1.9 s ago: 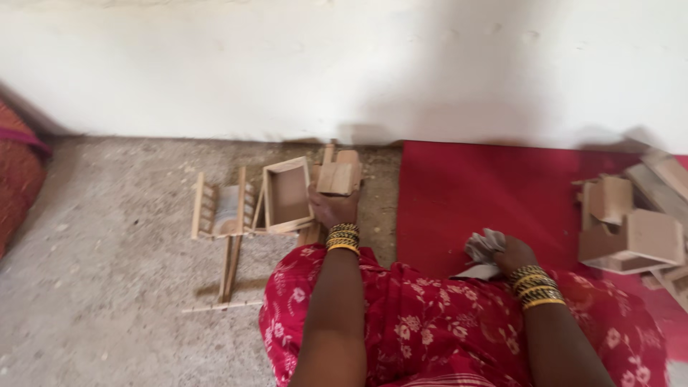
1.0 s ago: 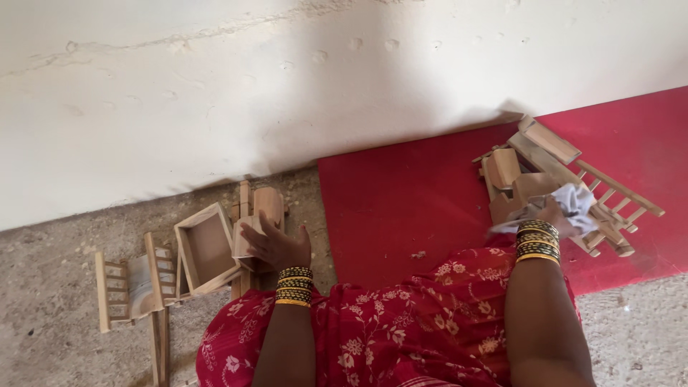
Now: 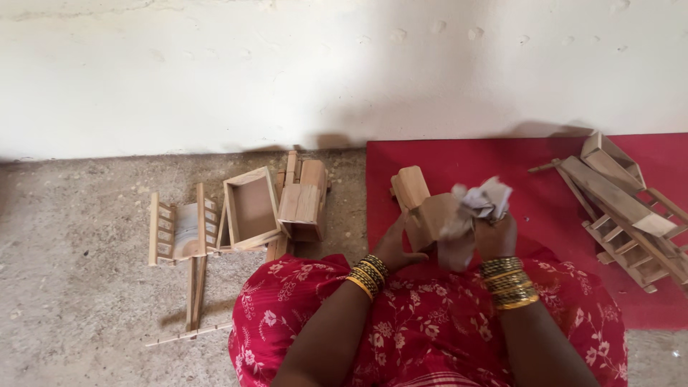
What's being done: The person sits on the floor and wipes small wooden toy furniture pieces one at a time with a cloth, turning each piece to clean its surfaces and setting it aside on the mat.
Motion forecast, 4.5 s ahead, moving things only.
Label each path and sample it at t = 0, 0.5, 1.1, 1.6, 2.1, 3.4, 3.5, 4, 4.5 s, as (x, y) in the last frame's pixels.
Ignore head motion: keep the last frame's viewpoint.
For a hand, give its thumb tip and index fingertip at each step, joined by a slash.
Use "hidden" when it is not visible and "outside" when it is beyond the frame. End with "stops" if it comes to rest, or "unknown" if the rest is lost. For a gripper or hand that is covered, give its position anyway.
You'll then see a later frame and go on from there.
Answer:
grey wiping cloth: (478, 206) (464, 199) (484, 220) (419, 220) (420, 213) (452, 257) (474, 225) (428, 222) (454, 248)
wooden toy truck with flat brown roof: (426, 210) (428, 213) (428, 211) (398, 209) (394, 212) (413, 213) (417, 219) (429, 226) (441, 233)
left hand: (429, 259)/(409, 205) (437, 267)/(421, 214) (433, 249)/(422, 210) (399, 212)/(374, 215) (401, 218)/(353, 219) (406, 236)/(377, 199) (412, 245)/(391, 201) (417, 270)/(431, 229) (416, 265)/(427, 226)
right hand: (478, 205)/(478, 190) (440, 212)/(450, 189) (476, 202)/(467, 195) (421, 219)/(416, 217) (408, 229)/(404, 200) (452, 224)/(446, 238) (487, 205)/(478, 207) (426, 220)/(436, 219) (472, 207)/(470, 218)

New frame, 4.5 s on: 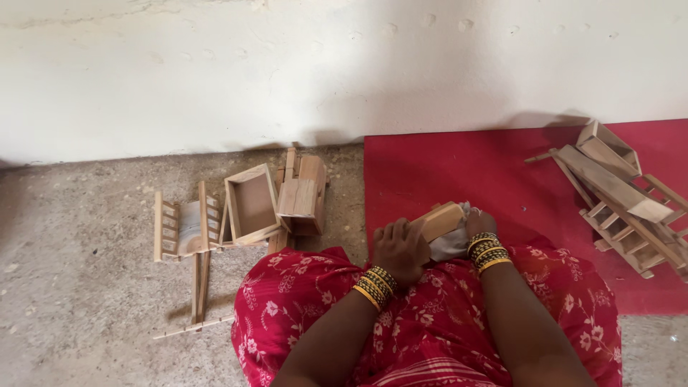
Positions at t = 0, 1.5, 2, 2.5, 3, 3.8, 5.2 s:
grey wiping cloth: (451, 241) (465, 242) (596, 210) (577, 244) (478, 227) (443, 196) (476, 201)
wooden toy truck with flat brown roof: (435, 226) (231, 201) stops
shallow wooden tray: (613, 184) (613, 184) (613, 184) (617, 185) (431, 205) (425, 218) (405, 197)
left hand: (413, 259)/(422, 219) (247, 193)/(196, 186) (334, 191)/(299, 168) (370, 226)/(352, 203) (388, 237)/(360, 194) (408, 247)/(389, 237) (350, 211)/(371, 207)
right hand: (467, 198)/(467, 210) (462, 225)/(458, 217) (643, 192)/(684, 190) (592, 206)/(617, 195) (466, 228)/(470, 209) (448, 208)/(448, 193) (467, 201)/(465, 197)

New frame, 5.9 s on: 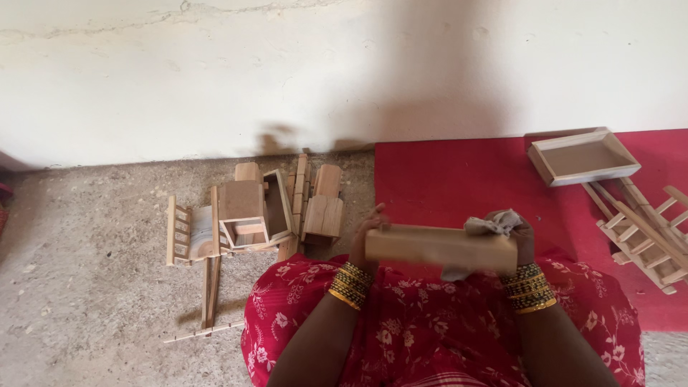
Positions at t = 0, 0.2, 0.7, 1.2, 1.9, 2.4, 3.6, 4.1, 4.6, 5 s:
grey wiping cloth: (492, 226) (494, 227) (405, 270) (420, 272) (505, 217) (485, 232) (552, 196) (536, 201) (517, 203) (497, 243)
shallow wooden tray: (441, 248) (434, 275) (441, 275) (443, 276) (363, 191) (291, 182) (303, 176) stops
shallow wooden tray with pale rim: (583, 156) (583, 156) (583, 156) (583, 156) (583, 156) (583, 156) (583, 156) (586, 160) (512, 158) (422, 209)
left hand: (376, 218)/(383, 211) (400, 241)/(403, 214) (404, 230)/(410, 223) (413, 240)/(414, 228) (318, 200)/(306, 192) (273, 187)/(251, 191) (326, 190)/(291, 178) (383, 211)/(370, 193) (398, 218)/(390, 205) (353, 203)/(376, 204)
right hand: (498, 212)/(493, 211) (495, 208)/(489, 212) (405, 278)/(402, 268) (423, 279)/(416, 264) (511, 229)/(516, 222) (493, 236)/(494, 229) (562, 196)/(577, 169) (532, 200)/(557, 175) (521, 182)/(508, 185) (499, 206)/(487, 207)

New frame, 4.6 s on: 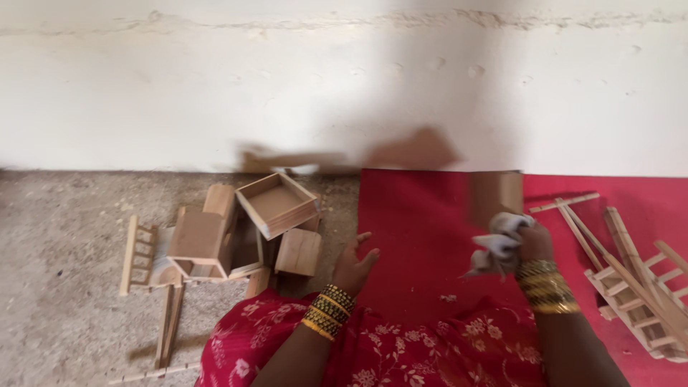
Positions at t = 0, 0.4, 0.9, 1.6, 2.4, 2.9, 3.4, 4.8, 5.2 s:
grey wiping cloth: (499, 243) (477, 285) (375, 286) (416, 277) (460, 290) (479, 311) (462, 310) (531, 260) (595, 274)
shallow wooden tray with pale rim: (496, 199) (401, 247) (425, 282) (436, 286) (429, 310) (428, 319) (426, 313) (260, 197) (260, 194)
wooden toy bullock cart: (648, 299) (648, 299) (648, 299) (648, 299) (648, 299) (648, 299) (648, 299) (648, 299) (665, 304)
left hand: (376, 252)/(369, 236) (330, 234)/(354, 234) (358, 248)/(397, 252) (383, 271)/(402, 295) (387, 277)/(387, 246) (392, 271)/(396, 264) (395, 274)/(394, 263) (274, 196)/(260, 188) (295, 203)/(279, 194)
right hand: (504, 222)/(491, 223) (480, 246)/(468, 245) (373, 302)/(373, 288) (433, 255)/(418, 261) (469, 263)/(465, 265) (434, 309)/(434, 303) (437, 304)/(437, 297) (569, 242)/(561, 238) (583, 271)/(626, 271)

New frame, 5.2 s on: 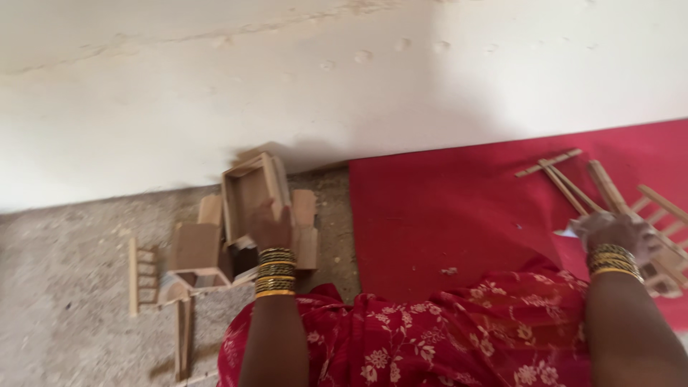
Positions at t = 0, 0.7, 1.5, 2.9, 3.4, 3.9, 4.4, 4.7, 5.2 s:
grey wiping cloth: (586, 227) (482, 237) (450, 246) (419, 233) (431, 228) (422, 235) (423, 231) (404, 266) (383, 246)
grooved wooden stick: (613, 196) (613, 196) (458, 220) (419, 238) (416, 240) (414, 242) (413, 242) (416, 239) (407, 235)
wooden toy bullock cart: (650, 242) (509, 212) (502, 219) stops
left hand: (288, 201)/(272, 194) (333, 212)/(316, 199) (372, 241)/(360, 224) (383, 271)/(371, 266) (392, 264)/(376, 266) (377, 269)/(375, 252) (377, 270)/(372, 262) stops
right hand: (574, 225)/(614, 219) (485, 230)/(481, 216) (450, 224)/(453, 210) (414, 236)/(403, 239) (415, 233)/(411, 238) (412, 243)/(403, 239) (407, 247)/(389, 240) (407, 244)/(401, 232) (381, 260)/(372, 249)

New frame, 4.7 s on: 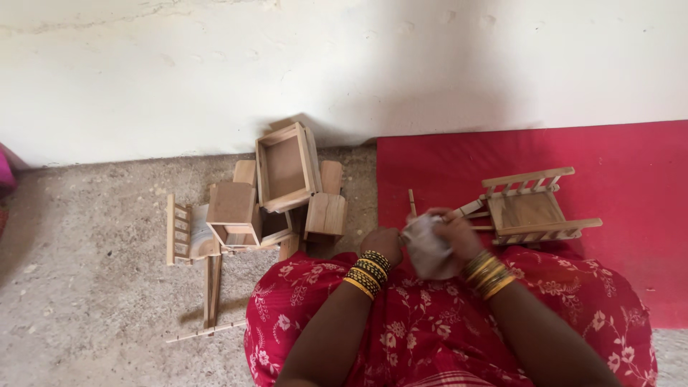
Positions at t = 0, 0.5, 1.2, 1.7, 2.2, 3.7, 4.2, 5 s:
grey wiping cloth: (427, 245) (407, 224) (435, 228) (418, 229) (440, 224) (497, 227) (514, 225) (566, 181)
grooved wooden stick: (441, 220) (432, 215) (424, 182) (278, 166) (275, 178) stops
wooden toy bullock cart: (529, 209) (529, 209) (529, 209) (529, 209) (529, 209) (534, 217) (536, 218) (503, 211)
left hand: (395, 247)/(396, 241) (399, 244)/(394, 240) (389, 221)/(385, 215) (288, 202)/(272, 187) (318, 191)/(310, 184) (431, 235)/(405, 221) (440, 226)/(435, 229) (438, 224)/(436, 219)
right hand: (431, 224)/(426, 212) (405, 237)/(396, 226) (427, 241)/(434, 228) (420, 247)/(421, 232) (445, 232)/(437, 209) (495, 198)/(492, 198) (512, 227)/(512, 217) (586, 192)/(585, 187)

